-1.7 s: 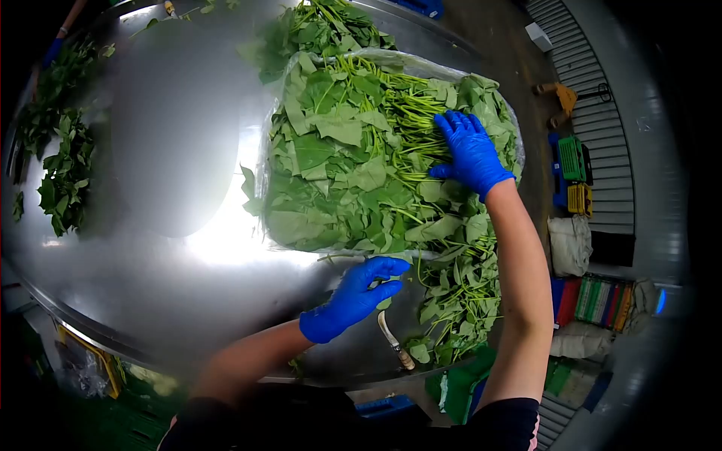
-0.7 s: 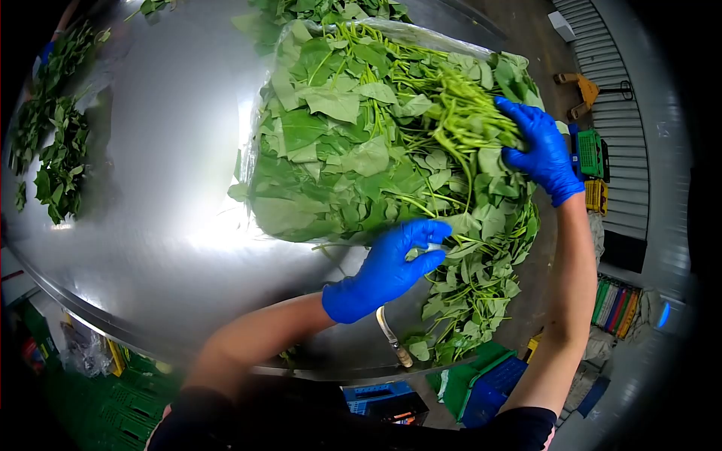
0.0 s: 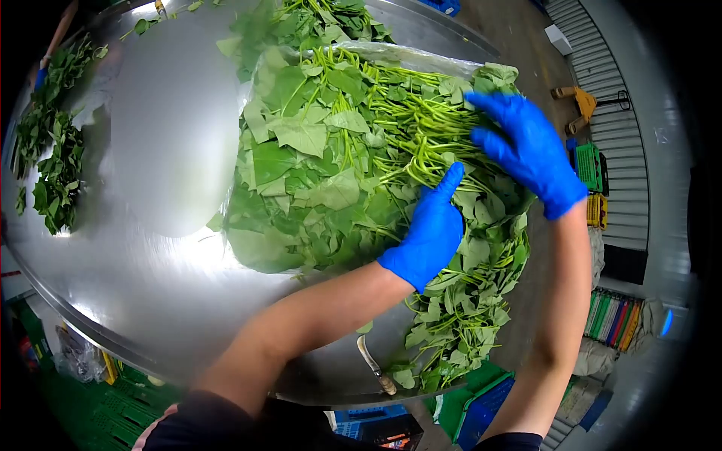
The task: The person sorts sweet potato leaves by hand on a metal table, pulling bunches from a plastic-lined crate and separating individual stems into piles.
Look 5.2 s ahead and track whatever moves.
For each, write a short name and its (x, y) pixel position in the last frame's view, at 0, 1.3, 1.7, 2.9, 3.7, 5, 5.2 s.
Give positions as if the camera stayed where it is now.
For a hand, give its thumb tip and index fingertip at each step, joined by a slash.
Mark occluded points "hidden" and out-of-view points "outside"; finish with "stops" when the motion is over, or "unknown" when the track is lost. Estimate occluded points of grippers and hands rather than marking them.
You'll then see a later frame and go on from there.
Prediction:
large bunch of sweet potato leaves: (457, 158) (379, 381) (125, 351) (146, 319) (137, 316) (135, 323) (131, 321)
curved knife with wooden handle: (376, 366) (376, 366) (376, 366) (376, 366) (183, 332) (270, 351) (272, 359)
left hand: (454, 169)/(458, 165) (337, 387)/(343, 291) (118, 353)/(134, 324) (169, 314)/(131, 255) (159, 307)/(133, 262) (152, 304)/(130, 268) (116, 273)/(120, 244)
right hand: (482, 145)/(476, 98) (382, 427)/(414, 418) (155, 355)/(156, 342) (333, 385)/(344, 375) (169, 344)/(168, 330) (253, 378)/(268, 366) (188, 364)/(197, 345)

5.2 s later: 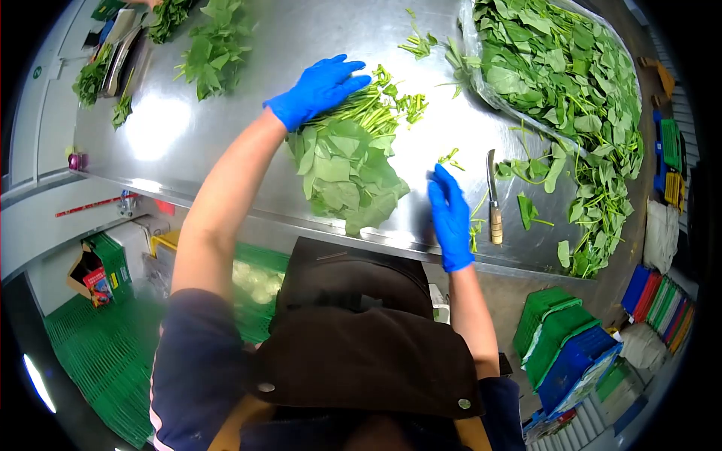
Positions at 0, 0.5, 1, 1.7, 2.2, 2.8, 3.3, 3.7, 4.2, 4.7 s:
large bunch of sweet potato leaves: (347, 152) (340, 157) (363, 170) (386, 171) (413, 171) (363, 152) (396, 133) (426, 115) (348, 100) (348, 100)
left hand: (362, 86)/(362, 66) (314, 156)/(324, 123) (346, 185)/(342, 157) (370, 183)/(373, 165) (391, 194)/(397, 183) (326, 182)/(335, 170) (380, 141)/(386, 135) (379, 157)/(393, 121) (268, 133)/(294, 127) (384, 144)/(407, 125)
right hand: (431, 188)/(440, 170) (342, 196)/(353, 179) (371, 204)/(378, 188) (404, 212)/(410, 197) (432, 207)/(439, 195) (373, 204)/(379, 184) (412, 167)/(408, 158) (448, 178)/(448, 164) (454, 173)/(445, 146) (404, 160)/(416, 157)

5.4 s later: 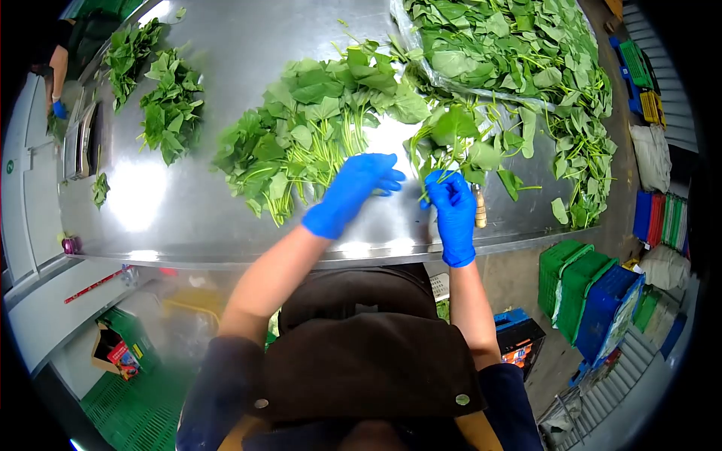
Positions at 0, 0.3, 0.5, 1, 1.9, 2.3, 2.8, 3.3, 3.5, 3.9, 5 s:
small bundle of aligned leafy stems: hidden (395, 131) (407, 139) (380, 143) (306, 141) (336, 125) (343, 140) (233, 162) (234, 157) (274, 147) (296, 161)
left hand: (394, 163)/(400, 164) (392, 166)/(398, 162) (402, 177)/(409, 176) (362, 175)/(370, 171) (334, 156)/(344, 145) (372, 159)/(376, 149) (379, 178)/(390, 163) (239, 161)/(256, 154) (249, 164)/(266, 159) (321, 163)/(338, 156) (310, 153)/(322, 171)
right hand: (430, 185)/(430, 179) (442, 207)/(443, 199) (421, 179)/(417, 163) (375, 168)/(376, 156) (398, 179)/(401, 172) (452, 188)/(450, 182) (388, 199)/(385, 199) (396, 162)/(386, 159) (373, 166)/(378, 162) (410, 182)/(406, 173) (403, 179)/(415, 201)

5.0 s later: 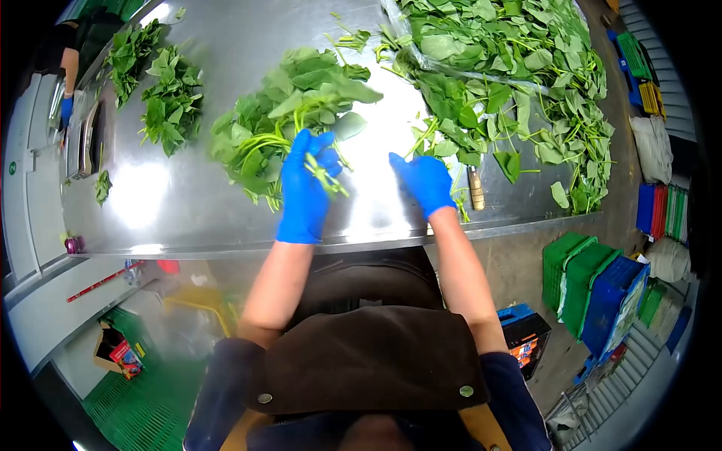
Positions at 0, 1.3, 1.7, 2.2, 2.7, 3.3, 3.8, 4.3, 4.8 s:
small bundle of aligned leafy stems: (288, 138) (296, 125) (235, 135) (207, 146) (289, 117) (332, 118) (311, 121) (209, 127) (204, 129)
left hand: (301, 131)/(313, 147) (334, 124)/(344, 122) (236, 123)/(250, 117) (221, 136)/(233, 121) (347, 133)/(349, 122) (385, 158)/(378, 150) (363, 148)/(358, 143) (230, 118)/(238, 113) (226, 126)/(242, 115)
right hand: (396, 159)/(410, 182) (422, 151)/(413, 144) (387, 144)/(378, 137) (363, 140)/(361, 135) (383, 171)/(383, 161) (387, 152)/(384, 136) (389, 134)/(376, 126) (492, 109)/(478, 96) (343, 164)/(357, 151)

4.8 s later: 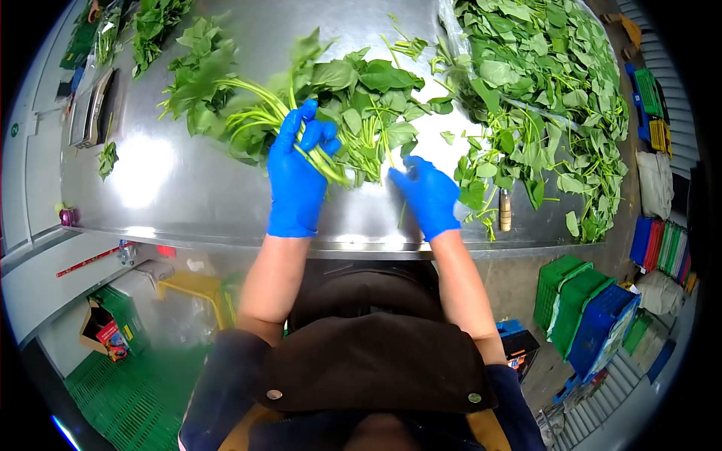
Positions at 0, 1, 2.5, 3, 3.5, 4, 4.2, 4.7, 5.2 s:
small bundle of aligned leafy stems: (265, 113) (400, 157) (352, 148) (406, 150) (410, 146) (338, 128) (316, 133) (239, 144) (259, 152)
left hand: (293, 115)/(311, 106) (440, 187)/(439, 174) (405, 170)/(407, 156) (448, 199)/(440, 182) (446, 187)/(444, 191) (390, 145)/(390, 138) (366, 135)/(366, 126) (275, 147)/(281, 134) (288, 163)/(307, 142)
right hand: (397, 173)/(410, 162) (455, 212)/(446, 209) (444, 200)/(438, 198) (458, 185)/(443, 173) (454, 176)/(452, 180) (472, 169)/(462, 156) (508, 160)/(498, 146) (515, 160)/(532, 149) (433, 134)/(426, 134)

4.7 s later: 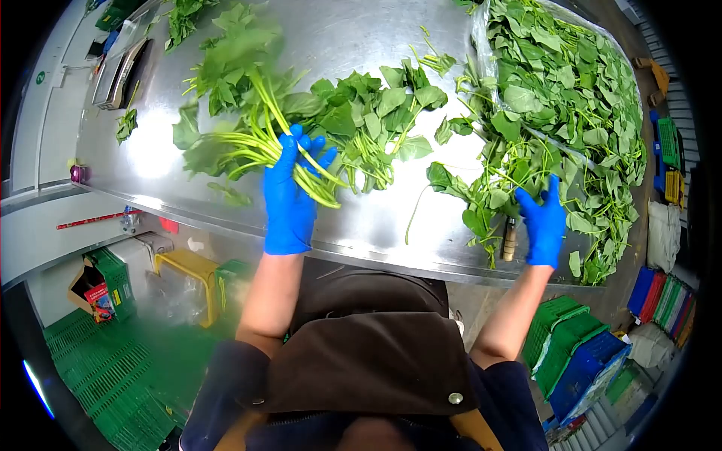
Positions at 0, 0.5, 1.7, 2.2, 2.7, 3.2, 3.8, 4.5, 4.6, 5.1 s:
small bundle of aligned leafy stems: (254, 130) (271, 140) (267, 131) (290, 130) (364, 130) (311, 135) (323, 141) (248, 163) (249, 158) (305, 144)
left hand: (288, 137)/(296, 127) (298, 155)/(320, 138) (298, 147)/(300, 130) (324, 152)/(325, 144) (414, 170)/(404, 168) (376, 152)/(358, 154) (384, 182)/(370, 182) (268, 163)/(280, 157) (262, 163)/(283, 152) (362, 159)/(354, 161)
right hand: (527, 190)/(545, 181) (448, 151)/(442, 150) (515, 175)/(495, 157) (455, 165)/(451, 158) (434, 212)/(434, 196) (516, 186)/(504, 173) (428, 194)/(412, 193) (397, 177)/(395, 183) (414, 176)/(407, 180) (448, 208)/(430, 204)

